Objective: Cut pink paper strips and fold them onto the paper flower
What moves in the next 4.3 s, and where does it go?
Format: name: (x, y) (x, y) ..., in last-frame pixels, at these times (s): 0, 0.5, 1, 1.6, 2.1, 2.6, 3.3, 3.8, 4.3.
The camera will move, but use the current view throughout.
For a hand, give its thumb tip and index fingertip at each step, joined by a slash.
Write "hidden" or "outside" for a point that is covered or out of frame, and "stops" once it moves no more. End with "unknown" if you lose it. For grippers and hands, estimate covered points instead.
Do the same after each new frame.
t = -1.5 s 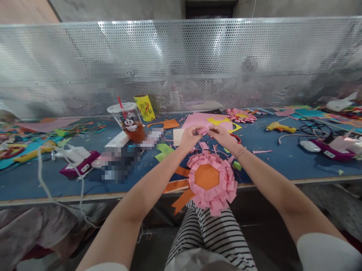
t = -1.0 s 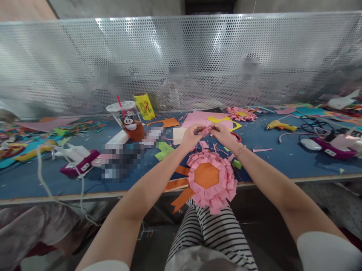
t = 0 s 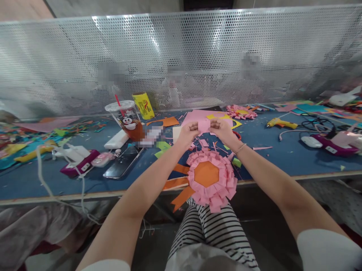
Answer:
left hand: (202, 134)/(202, 124) (204, 131)/(199, 129) (204, 132)/(201, 127) (201, 130)/(199, 126) (202, 133)/(203, 125) (203, 132)/(202, 129) (206, 131)/(202, 129) (207, 132)/(203, 131) (207, 133)/(205, 133)
right hand: (208, 130)/(209, 123) (209, 129)/(208, 126) (208, 130)/(205, 126) (207, 130)/(206, 127) (212, 127)/(209, 125) (209, 126)/(209, 126) (207, 130)/(207, 125) (208, 127)/(208, 128) (208, 128)/(211, 131)

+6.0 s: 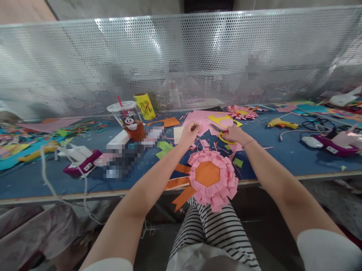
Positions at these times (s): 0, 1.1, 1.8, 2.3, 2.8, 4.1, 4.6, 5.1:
small folded pink paper piece: (202, 128) (191, 122) stops
scissors with red and yellow handles: (222, 132) (223, 130) (209, 131) (208, 131) hidden (208, 130) stops
left hand: (201, 126)/(199, 129) (197, 123)/(195, 122) stops
right hand: (220, 135)/(226, 132) (223, 132)/(227, 128) (207, 136)/(205, 136) (207, 135)/(205, 135) unknown

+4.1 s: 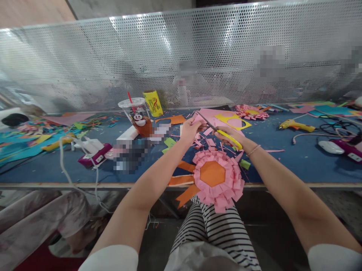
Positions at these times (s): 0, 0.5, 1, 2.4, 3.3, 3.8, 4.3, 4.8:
small folded pink paper piece: (197, 119) (198, 120) (197, 119) (198, 119) (201, 120) (206, 124) (213, 128) (214, 125)
scissors with red and yellow handles: (215, 129) (215, 130) (214, 130) (216, 128) (218, 127) (224, 124) (247, 136) (247, 136)
left hand: (204, 122)/(204, 122) (204, 122)/(204, 122) (204, 122)/(204, 122) (205, 121)/(204, 125) (208, 124)/(205, 126) (210, 126)/(207, 125) (212, 129)/(214, 125) (212, 131)/(216, 125)
right hand: (214, 134)/(214, 136) (213, 135)/(217, 137) (214, 135)/(216, 138) (213, 134)/(217, 137) (215, 130)/(221, 132) (224, 129)/(225, 123) (218, 128)/(217, 127) (215, 127)/(216, 126)

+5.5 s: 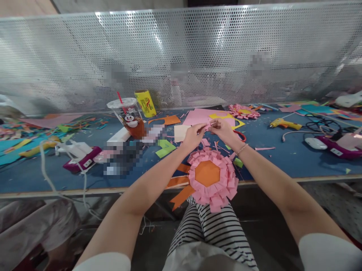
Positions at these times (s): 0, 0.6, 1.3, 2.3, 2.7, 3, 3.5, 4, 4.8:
right hand: (209, 129)/(211, 123) (211, 129)/(211, 125) (211, 129)/(214, 127) (211, 127)/(211, 125) (216, 125)/(211, 124) (215, 126)/(210, 125) (212, 127)/(209, 126) (210, 132)/(211, 131) (211, 131)/(211, 120)

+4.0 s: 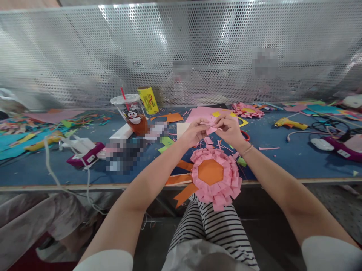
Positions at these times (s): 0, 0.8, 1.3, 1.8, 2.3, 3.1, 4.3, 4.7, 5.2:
right hand: (214, 130)/(214, 129) (215, 130)/(214, 119) (216, 127)/(214, 119) (215, 129)/(214, 122) (212, 129)/(212, 123) (211, 129)/(212, 120) (213, 122)/(211, 122) (212, 125)/(212, 120) (214, 122)/(215, 123)

